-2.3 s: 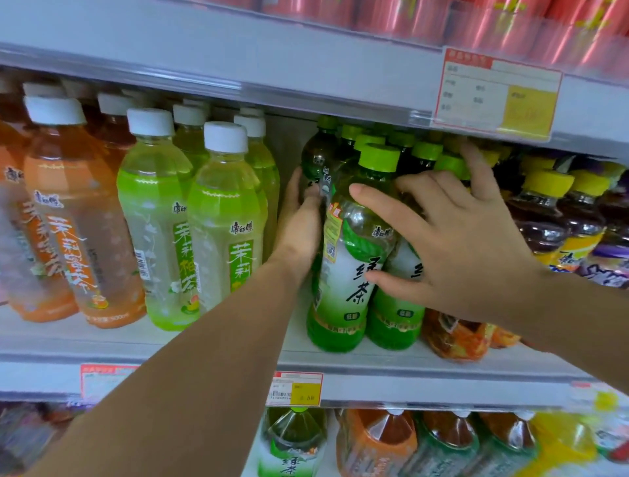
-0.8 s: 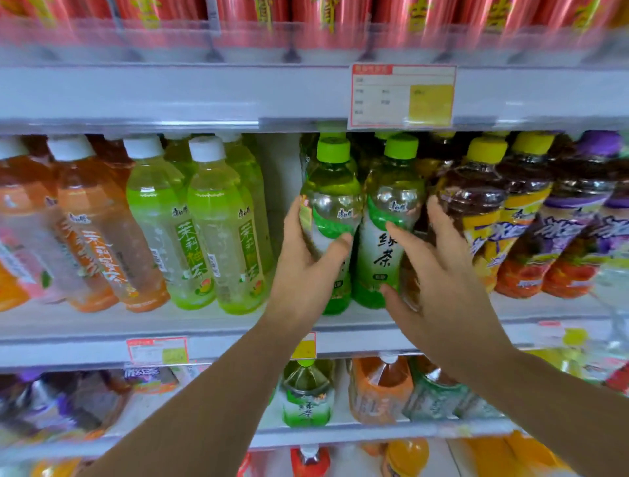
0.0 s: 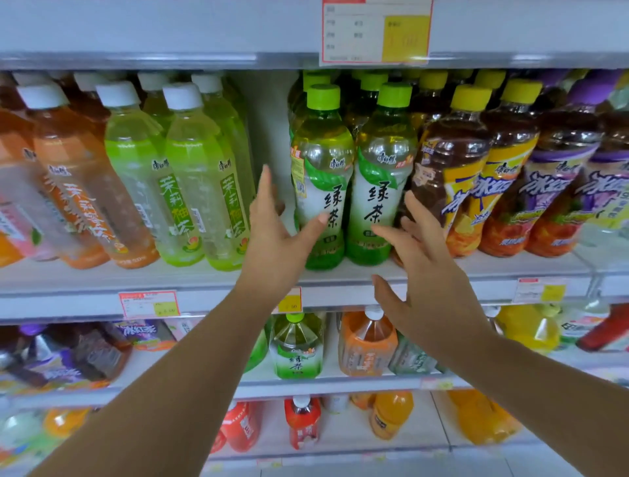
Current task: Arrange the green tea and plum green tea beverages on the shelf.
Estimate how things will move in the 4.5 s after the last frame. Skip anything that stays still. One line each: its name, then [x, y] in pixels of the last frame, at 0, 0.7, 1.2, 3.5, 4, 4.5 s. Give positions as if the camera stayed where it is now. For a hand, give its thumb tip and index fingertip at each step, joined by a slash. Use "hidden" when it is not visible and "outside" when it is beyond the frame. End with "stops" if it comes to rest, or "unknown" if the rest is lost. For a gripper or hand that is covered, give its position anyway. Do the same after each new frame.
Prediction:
large green tea bottle with lime cap: [255, 346] [255, 346] [230, 354] [243, 360] [244, 357] [244, 354]
large green tea bottle with lime cap: hidden hidden [278, 288] hidden [289, 257] [282, 257]
left hand: [325, 213]/[268, 164] [234, 349]/[224, 319] [246, 333]/[221, 314] [259, 339]/[235, 310] [260, 339]/[236, 315] [259, 337]/[235, 309]
right hand: [371, 273]/[369, 225] [279, 351]/[307, 304] [274, 348]/[297, 303] unknown

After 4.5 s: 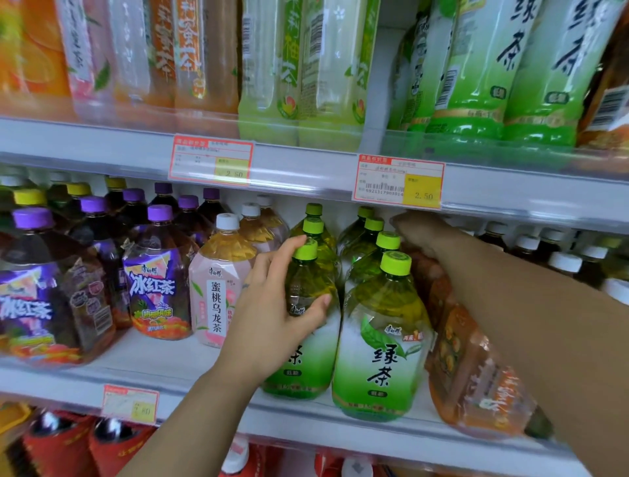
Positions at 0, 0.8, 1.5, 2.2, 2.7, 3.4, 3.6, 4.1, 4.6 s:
left hand: [331, 297]/[310, 237] [315, 294]/[301, 260] [322, 234]/[315, 231] [316, 213]/[313, 211] [317, 228]/[310, 223] [288, 212]/[295, 218] [287, 229]/[291, 228] [288, 230]/[300, 236] [304, 336]/[282, 275]
right hand: [389, 219]/[392, 224] [355, 313]/[372, 262] [355, 313]/[370, 263] [351, 310]/[371, 260] [351, 310]/[372, 271] [352, 311]/[372, 268] [349, 312]/[371, 265] [352, 315]/[381, 274] [341, 347]/[403, 267]

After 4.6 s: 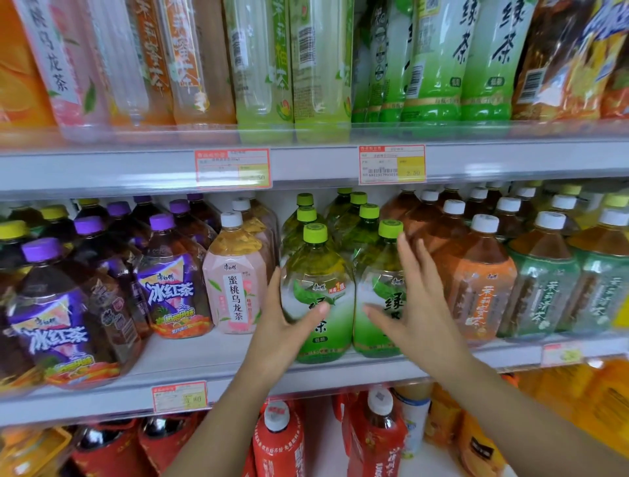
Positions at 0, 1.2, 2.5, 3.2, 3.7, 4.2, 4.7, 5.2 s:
left hand: [335, 299]/[297, 257] [314, 427]/[319, 407] unknown
right hand: [361, 303]/[401, 231] [343, 446]/[334, 445] unknown

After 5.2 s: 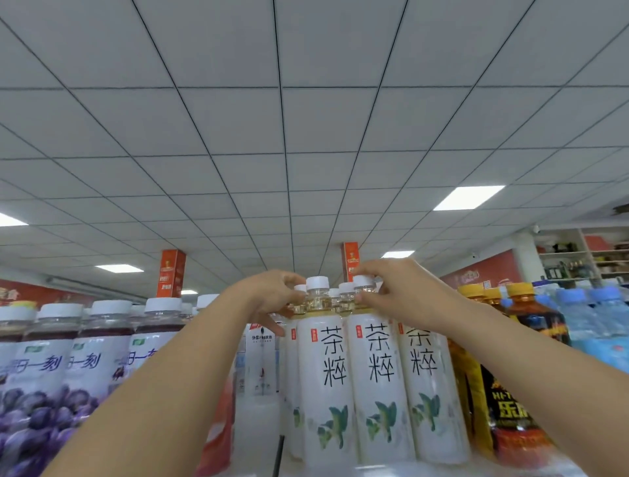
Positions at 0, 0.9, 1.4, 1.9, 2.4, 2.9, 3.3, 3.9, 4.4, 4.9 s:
white-label tea bottle: [325, 376] [325, 348] [327, 345] [325, 340] [325, 341] [324, 341] [325, 341] [324, 339] [323, 342] [323, 356]
white-label tea bottle: [376, 374] [374, 352] stops
left hand: [307, 295]/[311, 286] [336, 262]/[330, 277] [330, 262]/[320, 285] [328, 264]/[317, 282] [329, 261]/[315, 290] [325, 263]/[317, 290] [327, 264]/[331, 285] [322, 266]/[320, 288] [323, 266]/[320, 287] [312, 292]/[321, 290]
right hand: [351, 290]/[345, 265] [370, 290]/[374, 293] [380, 292]/[379, 292] [371, 294]/[363, 297] [372, 291]/[368, 293] [348, 293]/[344, 297] [339, 284]/[343, 292] [342, 291]/[334, 294] [350, 288]/[339, 293] [343, 282]/[334, 287]

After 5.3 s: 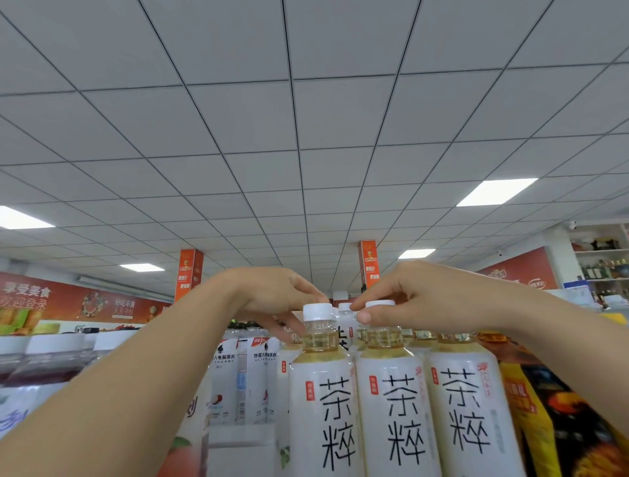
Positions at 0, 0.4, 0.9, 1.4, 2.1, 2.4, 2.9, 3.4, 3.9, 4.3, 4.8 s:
white-label tea bottle: [325, 407] [325, 407] [325, 407] [325, 407] [336, 456] [339, 457] [343, 452] [353, 464] outside outside hidden
white-label tea bottle: [395, 405] [395, 405] [395, 409] [396, 415] [412, 458] [418, 460] [421, 454] [435, 465] [435, 465] [435, 465] hidden
white-label tea bottle: [470, 403] [470, 403] [470, 403] [470, 403] [478, 438] [478, 438] [483, 434] [487, 433] [485, 434] [516, 464] hidden
left hand: [326, 302]/[331, 304] [297, 321]/[302, 325] [314, 328]/[330, 321] [282, 258]/[295, 271] [357, 385]/[349, 370] [360, 383]/[356, 370] outside/[298, 385] outside/[331, 400] outside/[331, 403] outside/[378, 475] unknown
right hand: [349, 316]/[341, 320] [351, 313]/[341, 315] [351, 315]/[341, 317] [398, 284]/[382, 263] outside/[447, 348] [428, 476]/[441, 346] outside/[461, 398] outside/[474, 388] outside/[454, 448] outside unknown

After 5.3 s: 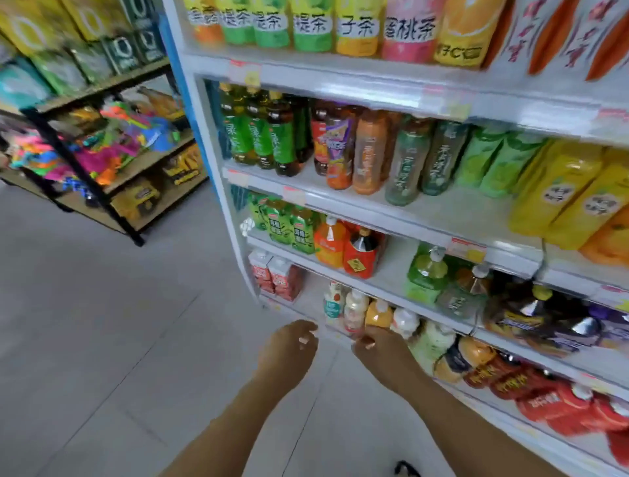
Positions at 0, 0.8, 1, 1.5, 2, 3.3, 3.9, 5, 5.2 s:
left hand: [311, 336]/[318, 326] [226, 211]/[232, 206] [218, 200]/[225, 197] [238, 145]/[231, 127] [240, 141]/[233, 127] [242, 135]/[237, 120] [242, 151]/[244, 140] [237, 137]/[221, 113] [241, 140]/[227, 110]
right hand: [354, 342]/[348, 337] [263, 207]/[258, 207] [259, 192]/[255, 191] [266, 174]/[273, 164] [273, 149]/[290, 144] [256, 138]/[279, 138] [271, 149]/[293, 138] [273, 148]/[296, 134] [276, 149]/[297, 135]

